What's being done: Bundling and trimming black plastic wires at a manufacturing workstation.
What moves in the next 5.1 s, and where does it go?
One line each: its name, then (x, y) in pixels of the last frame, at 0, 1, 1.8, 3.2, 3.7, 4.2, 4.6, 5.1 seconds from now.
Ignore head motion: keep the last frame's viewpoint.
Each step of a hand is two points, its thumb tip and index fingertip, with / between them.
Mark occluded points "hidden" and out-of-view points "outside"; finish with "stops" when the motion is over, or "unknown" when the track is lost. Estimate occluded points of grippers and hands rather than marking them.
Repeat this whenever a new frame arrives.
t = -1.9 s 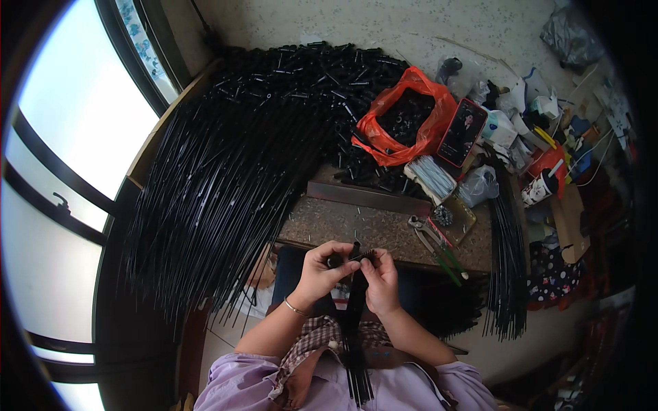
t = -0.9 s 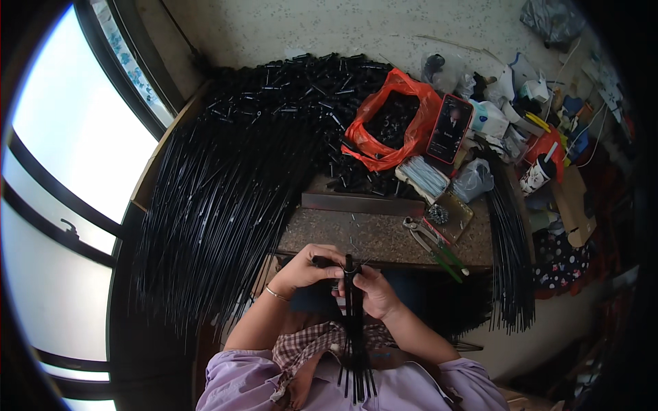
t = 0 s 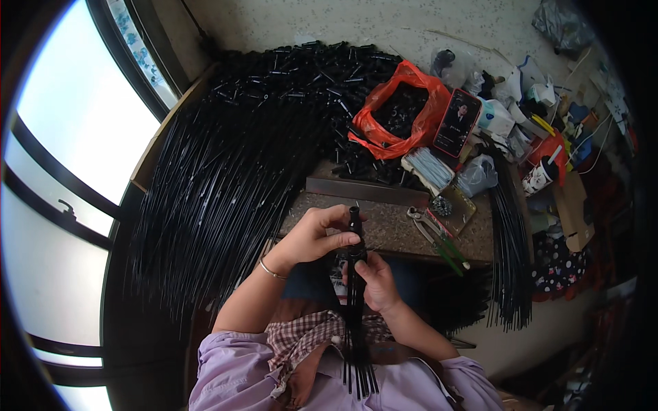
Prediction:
bundle of black plastic rods: (355, 298) (352, 303) (350, 309) (344, 279) (349, 266) (340, 256) (346, 237) (351, 233)
left hand: (358, 241)/(361, 223) (353, 251)/(352, 250) (355, 276)/(361, 259) (348, 296)/(349, 272) (362, 285)/(361, 240) (357, 263)/(355, 250) (362, 253)/(363, 242) (378, 250)/(368, 229)
right hand: (359, 261)/(358, 263) (362, 267)/(353, 263) (372, 276)/(356, 264) (354, 290)/(356, 276) (351, 265)/(359, 256) (348, 260)/(366, 245) (361, 256)/(370, 250) (437, 267)/(440, 249)

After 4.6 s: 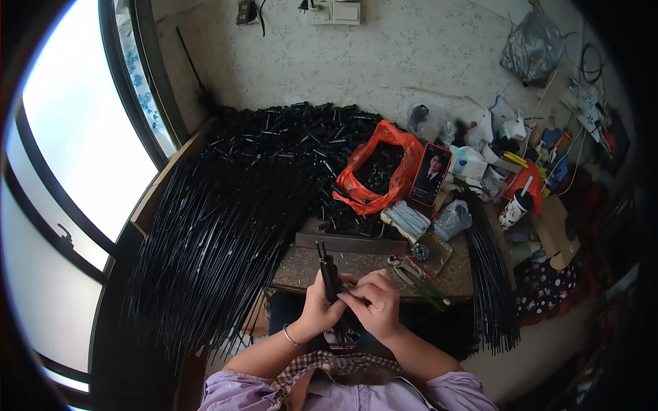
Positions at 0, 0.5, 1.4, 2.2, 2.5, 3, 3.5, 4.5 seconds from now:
bundle of black plastic rods: (331, 281) (335, 276) (303, 265) (305, 264) (320, 262) (313, 262) (306, 267) (292, 271)
green-handled cutting pliers: (415, 282) (411, 276) (374, 324) (381, 298) (370, 326) (369, 325) (367, 309) (375, 289)
left hand: (346, 294)/(346, 284) (358, 289)/(349, 272) (337, 325)/(315, 222) (342, 328)/(333, 251) (337, 335)/(347, 257) (350, 306)/(334, 265) (347, 297)/(332, 269) (307, 300)/(311, 282)
right hand: (345, 296)/(352, 290) (420, 304)/(421, 287) (404, 337)/(387, 339) (377, 340)/(377, 314) (377, 362)/(366, 349) (373, 344)/(356, 324) (357, 336)/(360, 329) (406, 313)/(409, 306)

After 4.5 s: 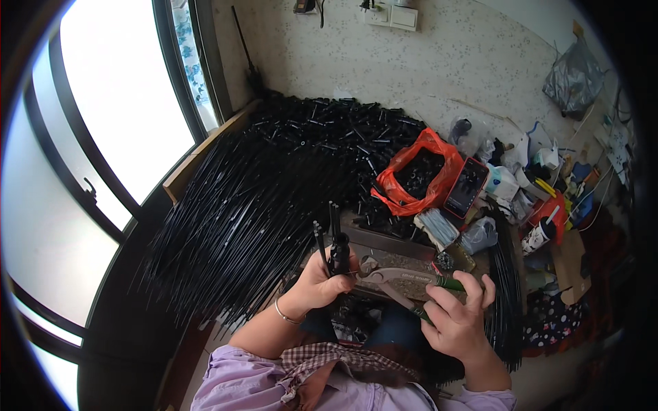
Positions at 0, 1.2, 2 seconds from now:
bundle of black plastic rods: (336, 257) (353, 244) (359, 247)
green-handled cutting pliers: (406, 288) (381, 310) (384, 312)
left hand: (348, 286)/(350, 272) (379, 269)/(373, 258) (388, 294)/(378, 259)
right hand: (429, 316)/(434, 309) (390, 338)/(392, 315) (380, 342)/(373, 328)

